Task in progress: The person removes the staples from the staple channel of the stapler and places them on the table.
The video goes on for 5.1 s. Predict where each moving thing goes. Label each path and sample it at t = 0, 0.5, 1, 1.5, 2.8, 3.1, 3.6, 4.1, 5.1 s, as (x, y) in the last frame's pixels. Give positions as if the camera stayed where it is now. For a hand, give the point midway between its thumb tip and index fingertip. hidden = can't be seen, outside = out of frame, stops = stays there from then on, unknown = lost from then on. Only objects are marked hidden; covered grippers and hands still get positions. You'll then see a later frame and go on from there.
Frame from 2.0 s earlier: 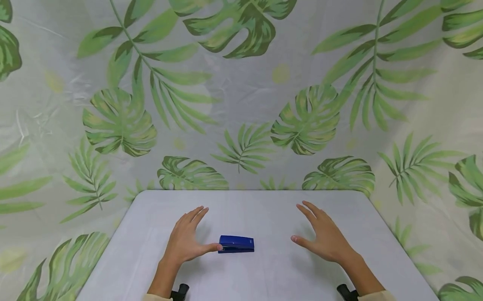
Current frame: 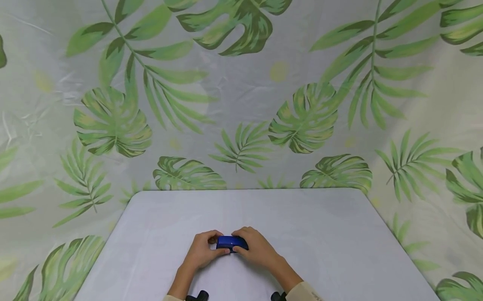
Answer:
blue stapler: (233, 243) (231, 242) (230, 241) (237, 243) (244, 245) (246, 245) (247, 245) (248, 245) (241, 247)
right hand: (235, 239) (228, 239) (228, 237) (237, 230) (270, 226) (277, 230) (281, 236) (278, 235) (247, 244)

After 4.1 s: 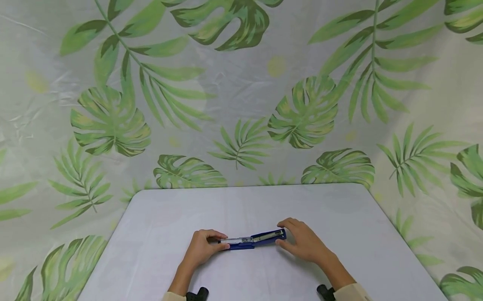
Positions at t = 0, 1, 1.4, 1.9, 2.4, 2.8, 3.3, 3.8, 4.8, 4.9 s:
blue stapler: (248, 242) (242, 245) (240, 245) (238, 246) (238, 246) (239, 246) (243, 245) (246, 244) stops
silver staple strip: (238, 240) (238, 240) (238, 240) (236, 241) (237, 240) (237, 240) (241, 236) (249, 232) (273, 224) (276, 223)
right hand: (279, 232) (247, 241) (246, 242) (243, 241) (241, 237) (242, 237) (246, 233) (254, 231) (278, 224) (281, 224)

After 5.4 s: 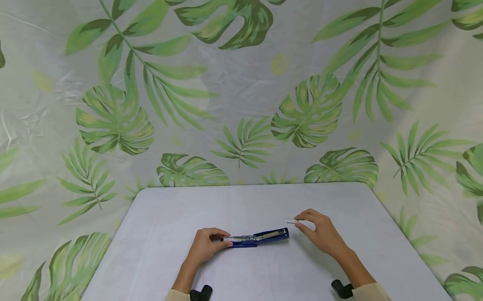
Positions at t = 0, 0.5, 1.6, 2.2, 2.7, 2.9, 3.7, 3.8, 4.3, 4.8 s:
silver staple strip: (291, 221) (298, 223) (298, 237) stops
right hand: (297, 221) (302, 223) (303, 235) (303, 237) (303, 237) (303, 236) (297, 223) (294, 222) (276, 219) (256, 225)

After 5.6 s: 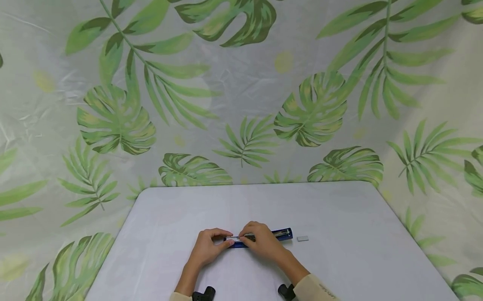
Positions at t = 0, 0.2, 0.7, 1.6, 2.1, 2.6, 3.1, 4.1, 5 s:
silver staple strip: (232, 239) (232, 239) (232, 239) (232, 239) (233, 239) (233, 239) (236, 235) (258, 228) (291, 220)
right hand: (243, 236) (241, 238) (241, 239) (238, 238) (237, 237) (237, 236) (242, 232) (264, 227) (297, 219)

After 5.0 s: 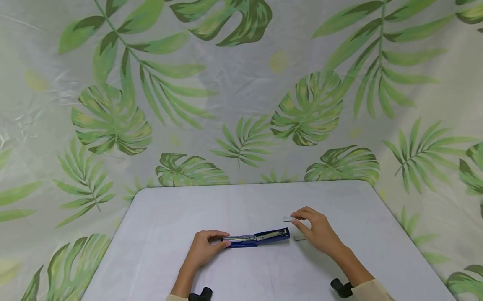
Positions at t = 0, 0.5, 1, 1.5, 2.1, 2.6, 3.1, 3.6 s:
silver staple strip: (288, 219) (304, 220) (314, 223) (316, 229) (313, 234) stops
right hand: (294, 218) (309, 218) (320, 222) (321, 228) (318, 232) stops

